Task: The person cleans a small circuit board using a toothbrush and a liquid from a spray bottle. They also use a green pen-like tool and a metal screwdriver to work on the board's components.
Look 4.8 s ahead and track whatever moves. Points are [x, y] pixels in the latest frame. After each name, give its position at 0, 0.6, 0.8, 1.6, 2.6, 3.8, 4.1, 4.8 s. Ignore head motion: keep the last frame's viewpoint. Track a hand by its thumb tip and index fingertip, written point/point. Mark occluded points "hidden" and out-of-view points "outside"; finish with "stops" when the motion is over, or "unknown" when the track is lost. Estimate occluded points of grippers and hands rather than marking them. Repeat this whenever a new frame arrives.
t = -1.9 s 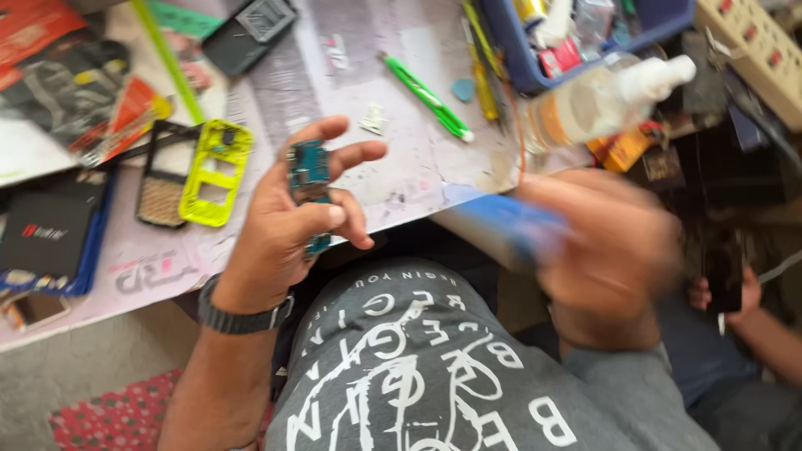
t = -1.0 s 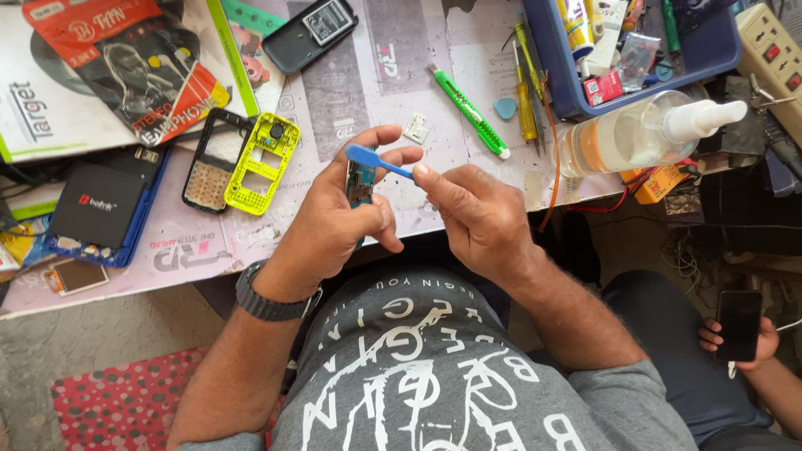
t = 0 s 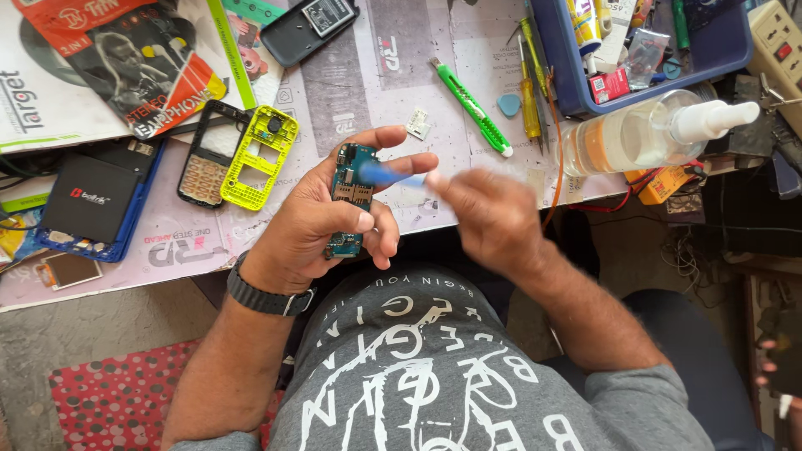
small teal circuit board: [351, 200] [348, 205] [349, 204] [343, 183] [334, 163] [321, 159] [320, 162] [316, 164]
blue toothbrush: [407, 180] [409, 174] [426, 163] [399, 204] [388, 197] [378, 206] [374, 210] [366, 218]
left hand: [362, 222]/[398, 132] [353, 181]/[397, 135] [345, 183]/[396, 131] [324, 145]/[370, 114] [279, 134]/[361, 106] [256, 131]/[343, 107] [253, 138]/[343, 110] [248, 141]/[337, 110]
right hand: [454, 192]/[432, 168] [448, 197]/[431, 171] [458, 191]/[444, 167] [456, 214]/[433, 189] [419, 233]/[397, 204] [407, 234]/[392, 201] [416, 231]/[401, 200] [402, 243]/[386, 209]

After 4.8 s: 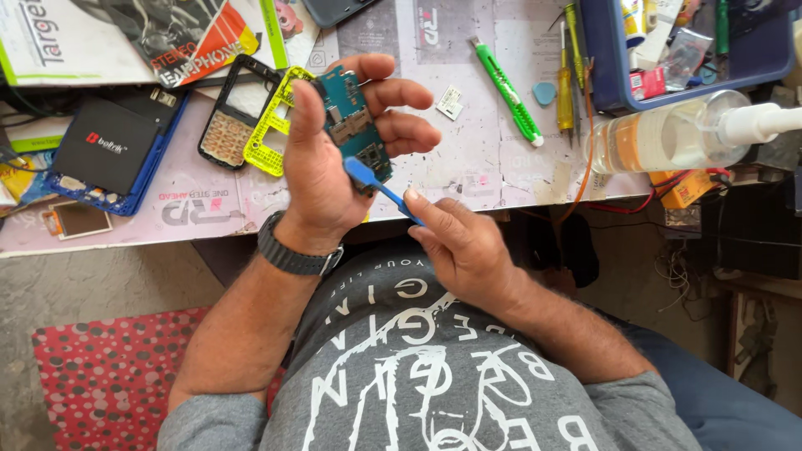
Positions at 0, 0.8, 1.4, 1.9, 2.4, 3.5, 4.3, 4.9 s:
small teal circuit board: [352, 128] [370, 132] [370, 139] [363, 136] [371, 141] [418, 34] [410, 81] [409, 87]
blue toothbrush: [390, 194] [412, 179] [411, 186] [425, 170] [432, 172] [434, 77] [466, 68] [468, 67]
left hand: [287, 90]/[380, 73] [309, 95]/[404, 82] [305, 94]/[410, 87] [306, 92]/[402, 86] [314, 101]/[411, 92] outside outside/[474, 39] outside/[483, 48]
right hand: [421, 225]/[414, 187] [433, 223]/[432, 186] [448, 209]/[434, 180] [451, 214]/[441, 182] [458, 205]/[450, 175] [480, 96]/[472, 65] [500, 84]/[498, 50] [491, 97]/[491, 69]

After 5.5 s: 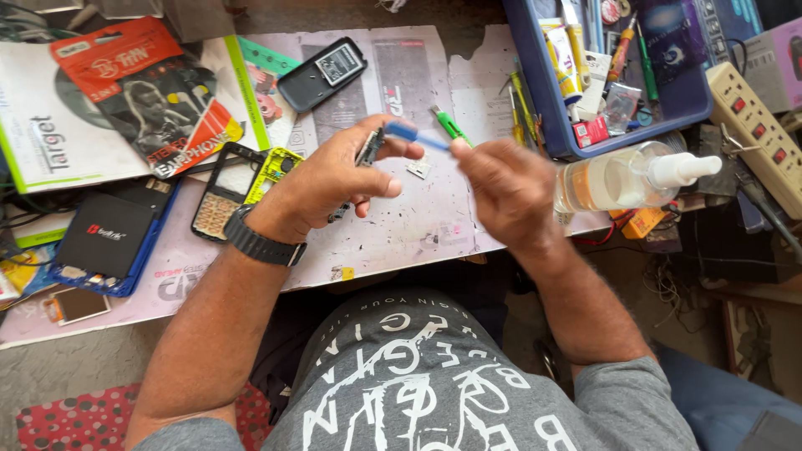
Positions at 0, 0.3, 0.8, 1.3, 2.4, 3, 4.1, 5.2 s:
small teal circuit board: [361, 163] [371, 158] [376, 156] [378, 155] [375, 158] [382, 160] [362, 181] [373, 167]
blue toothbrush: [429, 140] [423, 162] [426, 154] [419, 168] [423, 160] [429, 159] [397, 185] hidden
left hand: [393, 172]/[414, 130] [384, 182]/[408, 140] [382, 183]/[399, 146] [383, 177]/[393, 146] [381, 182]/[397, 151] [385, 187]/[409, 151] [333, 107]/[428, 134] [393, 147]/[426, 136]
right hand: [462, 160]/[456, 139] [464, 179]/[445, 161] [461, 174]/[445, 156] [454, 180]/[442, 161] [451, 183]/[443, 165] [452, 179]/[447, 159] [441, 188]/[425, 175] unknown

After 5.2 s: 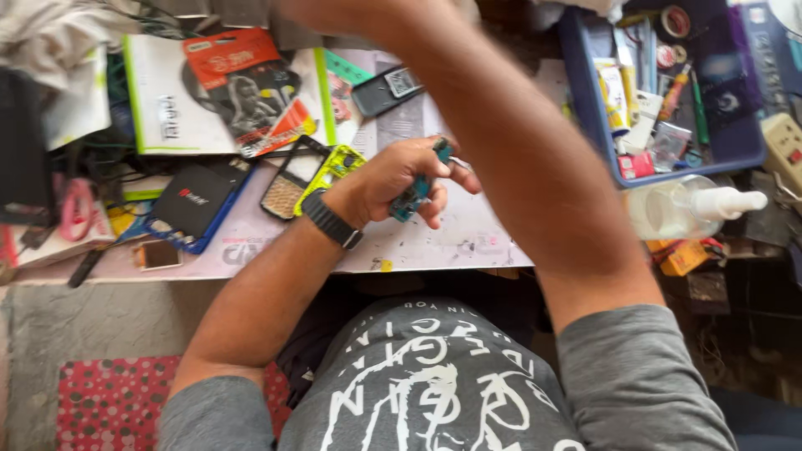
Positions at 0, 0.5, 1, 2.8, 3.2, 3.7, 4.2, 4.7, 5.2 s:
small teal circuit board: [420, 183] [423, 184] [417, 179] [402, 170] [410, 171] [408, 173] [402, 167] [402, 178] [367, 143]
blue toothbrush: hidden hidden hidden hidden [451, 166] [450, 183] [452, 174] [443, 188] [462, 169]
left hand: [440, 166]/[470, 161] [444, 150]/[468, 157] [434, 142]/[460, 150] [397, 105]/[449, 141] [401, 99]/[466, 148] [404, 103]/[466, 148] [384, 92]/[459, 137] [391, 100]/[467, 147] [352, 92]/[395, 101]

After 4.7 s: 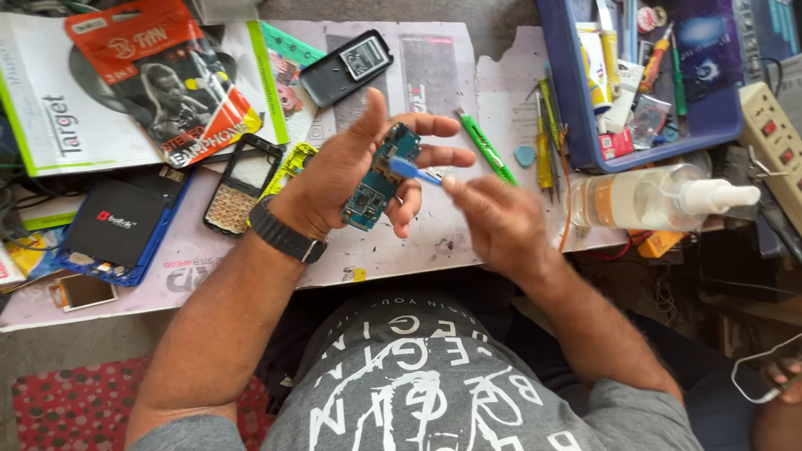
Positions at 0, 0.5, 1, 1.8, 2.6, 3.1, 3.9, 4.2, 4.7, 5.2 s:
small teal circuit board: [381, 177] [334, 131] [380, 162] [387, 169] [387, 167] [372, 137] [368, 137] [371, 140] [372, 138] [387, 161]
blue toothbrush: [429, 178] [449, 150] [442, 152] [405, 196] [407, 192] [395, 202] [401, 193] [408, 178] [468, 186] [425, 160]
left hand: [356, 85]/[454, 128] [307, 69]/[363, 76] [354, 76]/[431, 115] [354, 83]/[443, 136] [353, 79]/[436, 130] [326, 70]/[414, 109] [311, 78]/[410, 103] [319, 80]/[413, 115] [354, 74]/[416, 92] [348, 76]/[445, 103]
right hand: [465, 188]/[452, 165] [451, 181]/[462, 147] [462, 188]/[454, 157] [451, 206]/[430, 182] [443, 199]/[426, 177] [427, 220]/[418, 193] [432, 208]/[420, 181] [439, 208]/[425, 186] [484, 216]/[489, 186] [458, 184]/[449, 156]

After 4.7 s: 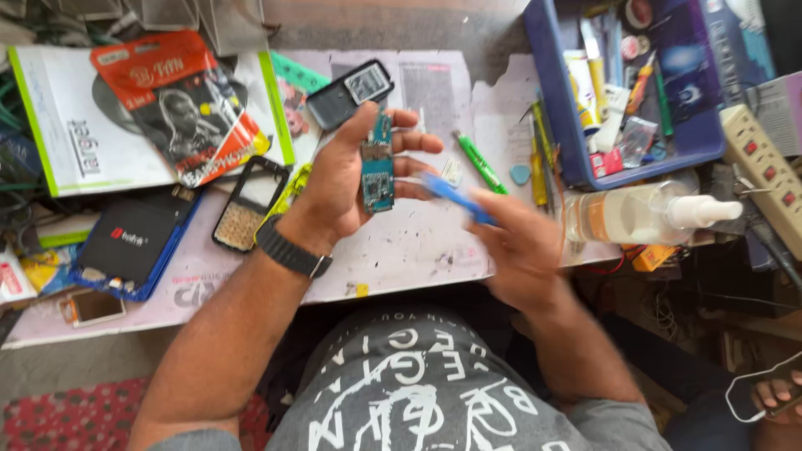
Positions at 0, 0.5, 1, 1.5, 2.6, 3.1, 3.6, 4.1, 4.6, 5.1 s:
small teal circuit board: [377, 159] [390, 180] [392, 180] [399, 171] [399, 173] [403, 171] [403, 173] [399, 170] [397, 169] [395, 182]
blue toothbrush: [464, 203] [424, 180] [429, 182] [455, 168] [447, 173] [450, 169] [438, 181] [449, 171] [446, 173] [454, 162]
left hand: [362, 102]/[417, 119] [358, 104]/[443, 129] [412, 200]/[444, 149] [406, 202]/[435, 146] [406, 197]/[426, 160] [406, 196]/[430, 157] [404, 197]/[427, 156] [405, 195]/[428, 154] [406, 192]/[427, 153] [404, 181]/[439, 145]
right hand: [479, 231]/[483, 203] [455, 202]/[446, 176] [471, 193]/[461, 171] [491, 195]/[475, 171] [483, 197]/[470, 176] [481, 191]/[474, 168] [481, 200]/[466, 177] [482, 194]/[473, 172] [479, 199]/[466, 176] [474, 189]/[475, 161]

